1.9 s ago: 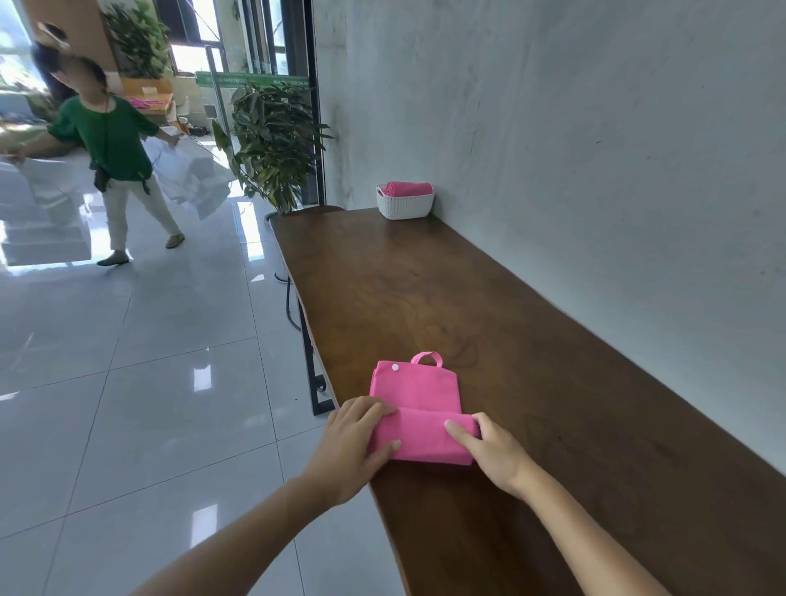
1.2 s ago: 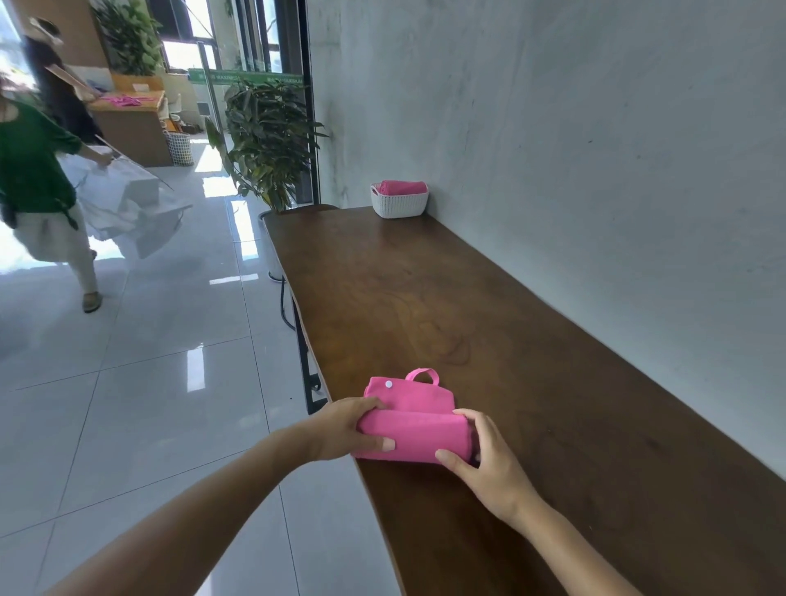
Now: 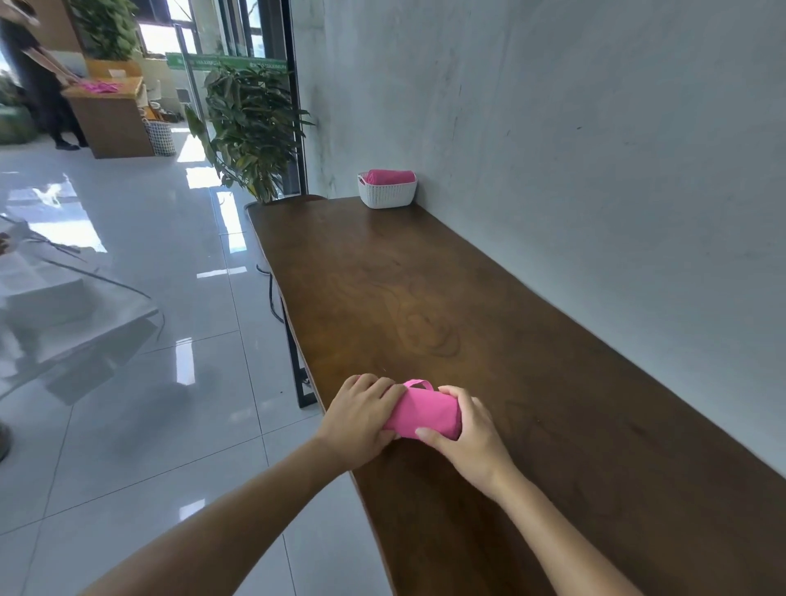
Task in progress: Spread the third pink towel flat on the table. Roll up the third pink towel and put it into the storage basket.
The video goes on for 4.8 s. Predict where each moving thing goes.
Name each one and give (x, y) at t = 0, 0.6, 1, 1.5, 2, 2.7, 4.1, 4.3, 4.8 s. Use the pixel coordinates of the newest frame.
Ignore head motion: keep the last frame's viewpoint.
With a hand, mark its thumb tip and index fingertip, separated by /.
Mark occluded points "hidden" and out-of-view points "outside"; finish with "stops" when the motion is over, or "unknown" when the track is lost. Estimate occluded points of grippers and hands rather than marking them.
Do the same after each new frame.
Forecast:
pink towel: (418, 413) (422, 440) (423, 428) (405, 439) (386, 439) (362, 447) (212, 267) (233, 252) (286, 217)
left hand: (399, 436)/(401, 393) (411, 469)/(422, 408) (457, 473)/(447, 392) (443, 413)/(419, 378) (418, 398)/(397, 377) (407, 417)/(386, 381) (220, 280)/(240, 273) (237, 276)/(252, 262) (284, 234)/(304, 224)
right hand: (417, 429)/(441, 387) (430, 463)/(449, 425) (466, 401)/(450, 415) (440, 440)/(434, 434) (510, 421)/(480, 434) (432, 393)/(442, 384) (235, 262)/(260, 255) (261, 244)/(287, 235) (288, 227)/(313, 210)

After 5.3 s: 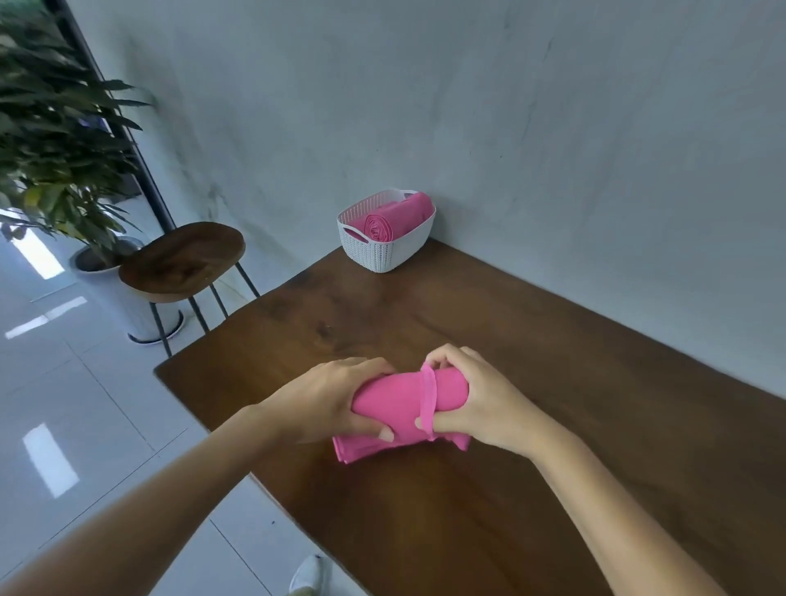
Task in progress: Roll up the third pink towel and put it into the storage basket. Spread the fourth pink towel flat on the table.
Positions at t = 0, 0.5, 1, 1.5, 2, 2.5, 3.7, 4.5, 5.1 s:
pink towel: (400, 409) (332, 264) (347, 166) (367, 185) (363, 185) (353, 184) hidden hidden hidden
left hand: (398, 436)/(402, 376) (331, 281)/(334, 247) (349, 177)/(329, 172) (374, 209)/(358, 190) (367, 195)/(354, 177) (394, 238)/(398, 232) outside outside outside
right hand: (418, 430)/(426, 376) (409, 329)/(423, 307) (428, 371)/(440, 344) (428, 372)/(441, 345) (427, 374)/(445, 348) (455, 395)/(466, 381) outside unknown

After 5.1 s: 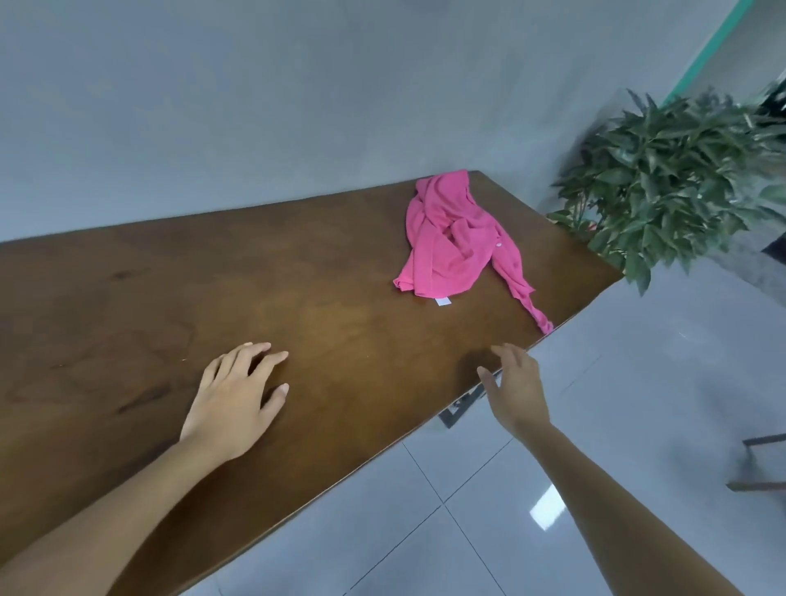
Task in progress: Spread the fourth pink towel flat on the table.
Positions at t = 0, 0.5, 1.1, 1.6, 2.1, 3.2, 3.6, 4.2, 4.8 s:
pink towel: (456, 240) (459, 238) (457, 247) (431, 291) (416, 324) (448, 308) (441, 317) (367, 366) (242, 449)
left hand: (280, 384)/(281, 358) (286, 382)/(279, 353) (282, 386)/(278, 360) (156, 439)/(167, 414) (106, 413)/(117, 398) (316, 354)/(325, 358) (320, 369)/(302, 374) (123, 461)/(89, 493) outside
right hand: (481, 367)/(493, 350) (510, 325)/(529, 322) (443, 364)/(462, 353) (250, 444)/(298, 408) (189, 487)/(227, 439) (393, 360)/(389, 342) (397, 376)/(380, 359) (369, 394)/(374, 398) (248, 533)/(275, 524)

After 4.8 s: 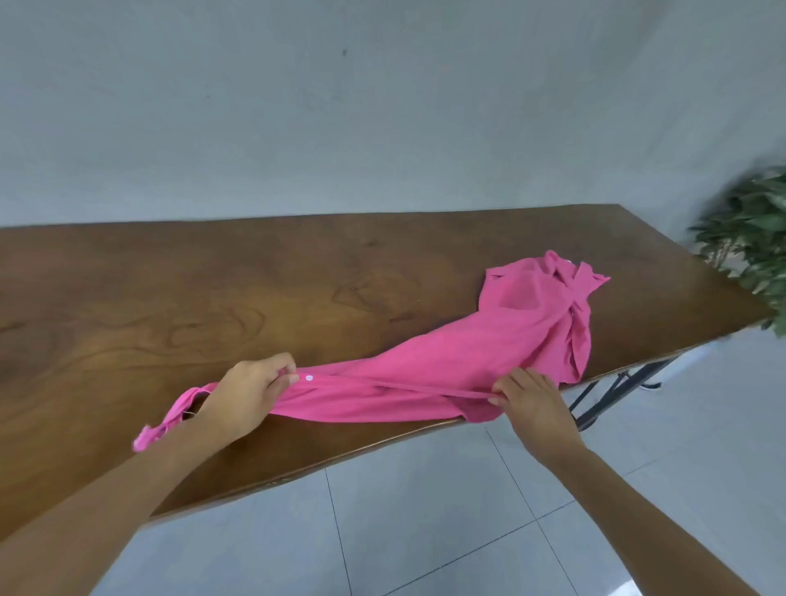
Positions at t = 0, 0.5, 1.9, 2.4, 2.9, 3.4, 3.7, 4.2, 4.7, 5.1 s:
pink towel: (473, 354) (472, 386) outside outside outside outside outside (169, 560) (220, 468) (218, 435)
left hand: (290, 377)/(287, 386) (258, 434)/(255, 451) outside outside outside outside outside outside outside outside
right hand: (493, 395)/(502, 400) (530, 414)/(527, 422) outside outside outside outside (348, 529)/(403, 514) (388, 389)/(406, 396) (385, 344)/(396, 351) (371, 307)/(379, 313)

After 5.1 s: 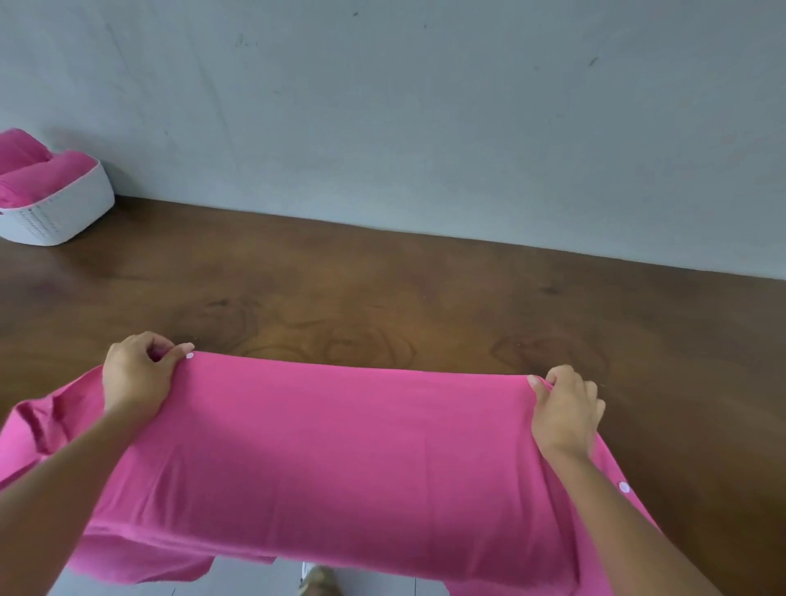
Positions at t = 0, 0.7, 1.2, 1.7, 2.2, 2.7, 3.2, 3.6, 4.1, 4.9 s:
pink towel: (344, 473) (356, 352) (360, 303) (360, 301) (372, 387) (372, 387) (365, 371) (347, 378) (331, 377) (317, 371)
left hand: (189, 348)/(177, 360) (248, 248)/(240, 256) (271, 216)/(251, 213) (271, 213)/(252, 217) (259, 239)/(249, 241) (224, 345)/(210, 329) (67, 421)/(33, 408) (34, 415)/(11, 396) (88, 322)/(77, 318) (155, 253)/(160, 237)
right hand: (538, 379)/(548, 390) (515, 285)/(521, 293) (502, 245)/(511, 252) (500, 241)/(512, 247) (437, 268)/(449, 260) (357, 348)/(364, 333) (270, 435)/(292, 404) (273, 436)/(291, 397) (259, 367)/(273, 343) (237, 322)/(260, 314)

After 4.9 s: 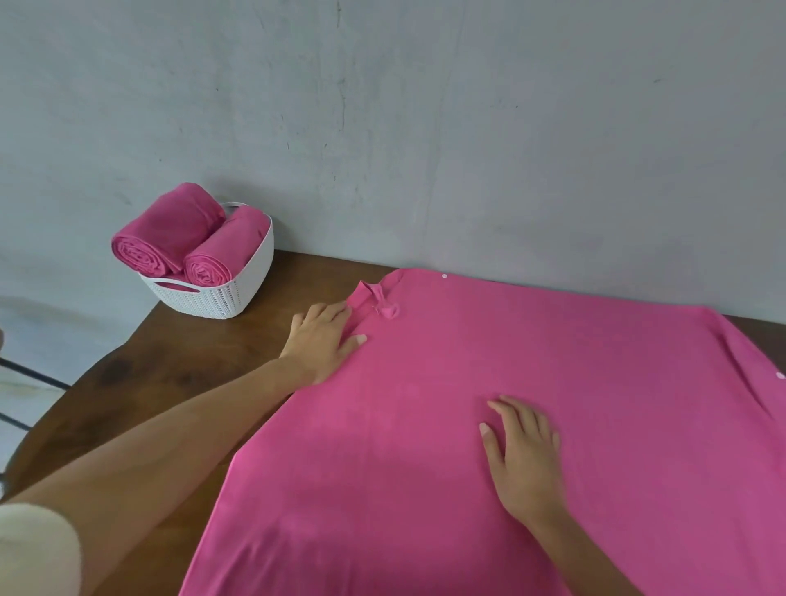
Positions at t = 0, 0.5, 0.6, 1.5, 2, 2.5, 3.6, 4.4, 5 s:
pink towel: (491, 449) (496, 450) (496, 450) (506, 462) (506, 462) (506, 462) (574, 461) (557, 463) (581, 478)
left hand: (364, 333)/(349, 308) (327, 298)/(309, 280) (342, 300)/(328, 283) (420, 342)/(409, 320) (673, 501)/(640, 463) outside outside outside outside
right hand: (489, 427)/(492, 408) (489, 425)/(492, 408) (490, 424)/(492, 407) (556, 476)/(552, 458) outside outside outside outside outside

